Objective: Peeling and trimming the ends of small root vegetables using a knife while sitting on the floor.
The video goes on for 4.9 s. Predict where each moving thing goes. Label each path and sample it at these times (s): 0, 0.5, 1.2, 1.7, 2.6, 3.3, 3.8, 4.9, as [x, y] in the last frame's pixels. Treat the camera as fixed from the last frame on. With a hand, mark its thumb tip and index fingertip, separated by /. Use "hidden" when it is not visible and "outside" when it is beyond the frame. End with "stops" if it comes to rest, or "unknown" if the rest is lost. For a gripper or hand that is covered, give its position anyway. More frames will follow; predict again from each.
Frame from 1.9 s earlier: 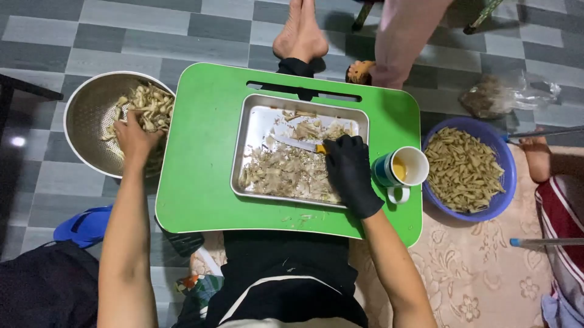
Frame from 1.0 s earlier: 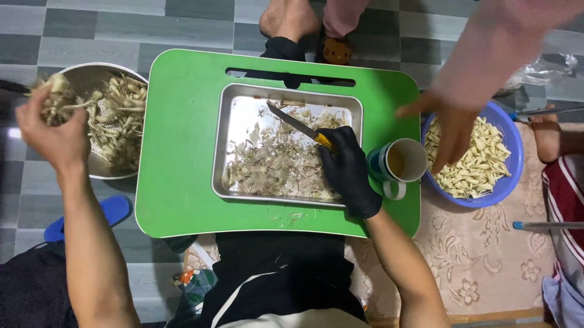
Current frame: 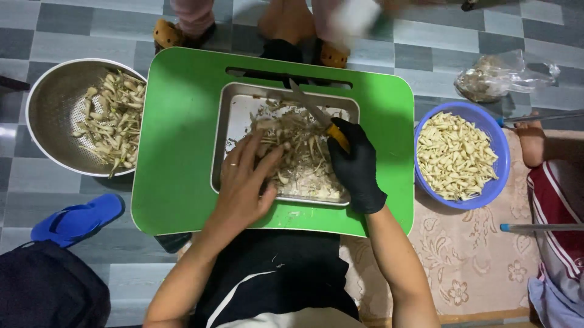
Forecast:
yellow-handled knife: [323, 118] [335, 115] [354, 93] [358, 97] [345, 102] [337, 117] [323, 145] [365, 177]
handful of unpeeled root bulbs: [288, 137] [305, 143] [308, 134] [305, 124] [293, 111] stops
rectangular steel tray: [287, 144] [290, 143] [294, 136] [290, 133] [293, 113] stops
left hand: [272, 181]/[283, 148] [293, 168]/[304, 130] [298, 153]/[301, 115] [305, 149]/[304, 118] [321, 245]/[299, 201] [300, 138]/[303, 126] [307, 156]/[307, 138] [302, 183]/[298, 176]
right hand: [329, 139]/[333, 120] [341, 137]/[346, 120] [358, 112]/[363, 95] [360, 113]/[361, 104] [346, 113]/[349, 112] [338, 124]/[337, 111] [326, 151]/[324, 139] [331, 186]/[334, 182]

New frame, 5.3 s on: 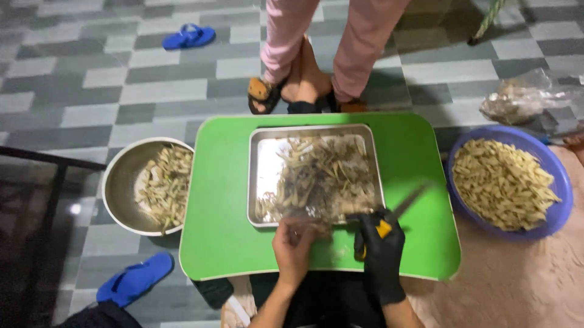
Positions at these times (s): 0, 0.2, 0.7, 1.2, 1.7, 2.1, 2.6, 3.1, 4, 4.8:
yellow-handled knife: [394, 215] [353, 243] [321, 238] [351, 227] [319, 239] [324, 229] [312, 238] [326, 245] [334, 239] [326, 240]
small pale root bulb: [321, 228] [314, 228] [310, 228] [311, 227] [311, 231] [312, 232] [313, 231] [310, 230] [314, 236] [314, 234]
left hand: [314, 232]/[309, 224] [314, 235]/[306, 229] [315, 239]/[306, 239] [309, 236]/[301, 235] [313, 234]/[307, 234] [315, 234]/[310, 236] [313, 234]/[311, 226] [314, 235]/[311, 229] [318, 233]/[317, 233] [316, 238]/[312, 235]
right hand: [365, 222]/[369, 211] [360, 243]/[349, 237] [327, 253]/[322, 225] [350, 238]/[351, 210] [332, 253]/[326, 224] [339, 248]/[328, 226] [328, 260]/[323, 224] [332, 254]/[322, 225] [343, 248]/[333, 220] [329, 255]/[324, 228]

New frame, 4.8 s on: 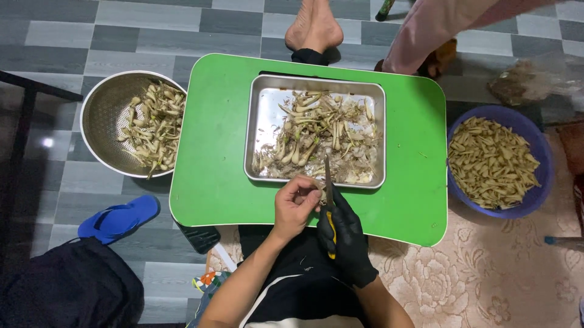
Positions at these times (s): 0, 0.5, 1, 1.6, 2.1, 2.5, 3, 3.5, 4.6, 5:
yellow-handled knife: [328, 199] [325, 204] [371, 189] [328, 198] [352, 196] [320, 198] [338, 193] [356, 195] [326, 184] [320, 186]
small pale root bulb: [318, 191] [311, 190] [312, 185] [311, 187] [310, 189] [316, 187] [320, 190] [326, 188] [312, 180] [306, 184]
left hand: [320, 195]/[316, 192] [320, 194]/[317, 189] [303, 190]/[303, 186] [303, 187]/[305, 184] [300, 186]/[302, 187] [305, 188]/[306, 187] [312, 189]/[313, 186] [321, 192]/[321, 186] [308, 183]/[310, 173] [317, 191]/[310, 176]
right hand: [331, 214]/[328, 187] [329, 215]/[321, 189] [365, 206]/[369, 185] [338, 211]/[336, 179] [357, 200]/[357, 172] [331, 214]/[332, 182] [344, 207]/[341, 181] [351, 215]/[351, 195] [333, 209]/[330, 185] [329, 214]/[326, 187]

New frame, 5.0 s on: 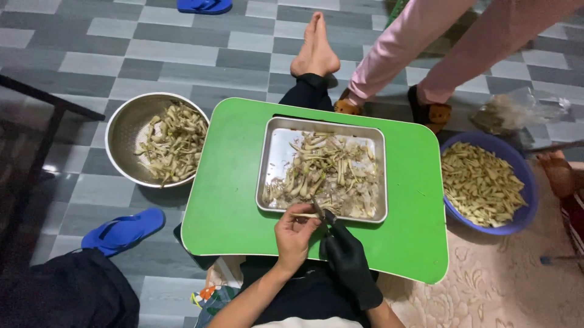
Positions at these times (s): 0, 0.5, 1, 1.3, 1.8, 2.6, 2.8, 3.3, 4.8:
yellow-handled knife: [321, 217] [321, 219] [323, 214] [324, 214] [348, 197] [320, 220] [319, 220] [331, 233] [349, 220]
small pale root bulb: [308, 215] [309, 218] [314, 220] [315, 222] [316, 221] [306, 226] [306, 226] [310, 223] [317, 227]
left hand: [319, 222]/[312, 208] [319, 224]/[312, 212] [323, 228]/[316, 213] [322, 227]/[317, 214] [321, 227]/[314, 207] [319, 228]/[318, 223] [318, 228]/[317, 223] [319, 227]/[312, 221] [323, 232]/[321, 227]
right hand: [329, 244]/[326, 218] [329, 243]/[325, 220] [329, 239]/[327, 229] [330, 239]/[328, 228] [351, 223]/[349, 200] [328, 239]/[325, 213] [328, 244]/[322, 217] [334, 235]/[328, 212] [352, 226]/[347, 204]

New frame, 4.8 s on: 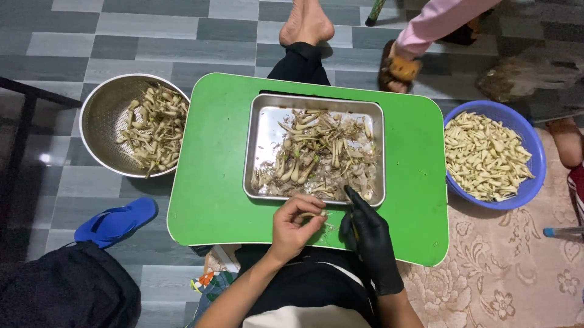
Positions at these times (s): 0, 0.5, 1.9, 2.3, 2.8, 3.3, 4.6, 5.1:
yellow-handled knife: [350, 205] [333, 211] [329, 214] [330, 217] [329, 218] [351, 197] [367, 211] [360, 215]
small pale root bulb: [315, 214] [318, 217] [311, 214] [315, 217] [317, 222] hidden [315, 222] [334, 224]
left hand: [322, 220]/[319, 215] [324, 215]/[327, 217] [325, 217]/[325, 212] [329, 221]/[329, 218] [332, 222]/[332, 219] [342, 230]/[340, 233] [309, 226]/[301, 219] [322, 228]/[315, 223]
right hand: [354, 212]/[347, 187] [340, 233]/[336, 198] [343, 237]/[337, 213] [345, 239]/[341, 218] [342, 237]/[342, 225] [357, 221]/[364, 216] [368, 235]/[368, 207] [354, 235]/[356, 221]

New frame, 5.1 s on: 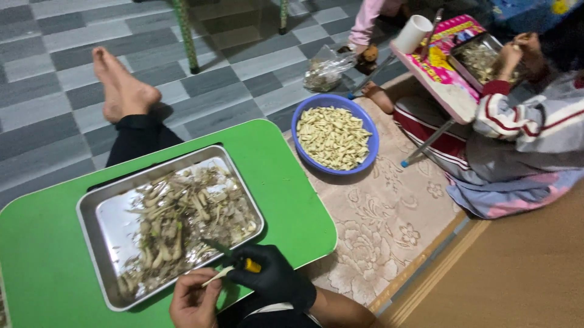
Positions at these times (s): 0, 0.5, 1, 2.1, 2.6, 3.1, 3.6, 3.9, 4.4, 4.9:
yellow-handled knife: [232, 255] [255, 241] [257, 241] [178, 200] [210, 226] [229, 224] [213, 208] [194, 276] [196, 266] [204, 265]
small pale root bulb: [219, 275] [234, 252] [237, 253] hidden hidden hidden hidden hidden hidden hidden
small pale root bulb: hidden hidden hidden [193, 217] [193, 253] [193, 252] [174, 264] [179, 271] [167, 274] [182, 267]
left hand: [217, 282]/[208, 282] [212, 281]/[208, 280] [220, 284]/[214, 279] [216, 290]/[211, 286] [205, 259]/[187, 249] [177, 259]/[182, 255] [171, 268]/[176, 252] [186, 275]/[179, 255] [177, 277]/[181, 252] [192, 275]/[182, 253]
right hand: [235, 277]/[230, 263] [247, 256]/[242, 245] [245, 260]/[240, 244] [196, 216]/[207, 209] [204, 252]/[205, 246] [214, 243]/[214, 240] [227, 227]/[218, 204] [212, 292]/[194, 261] [223, 282]/[205, 261] [222, 280]/[202, 254]

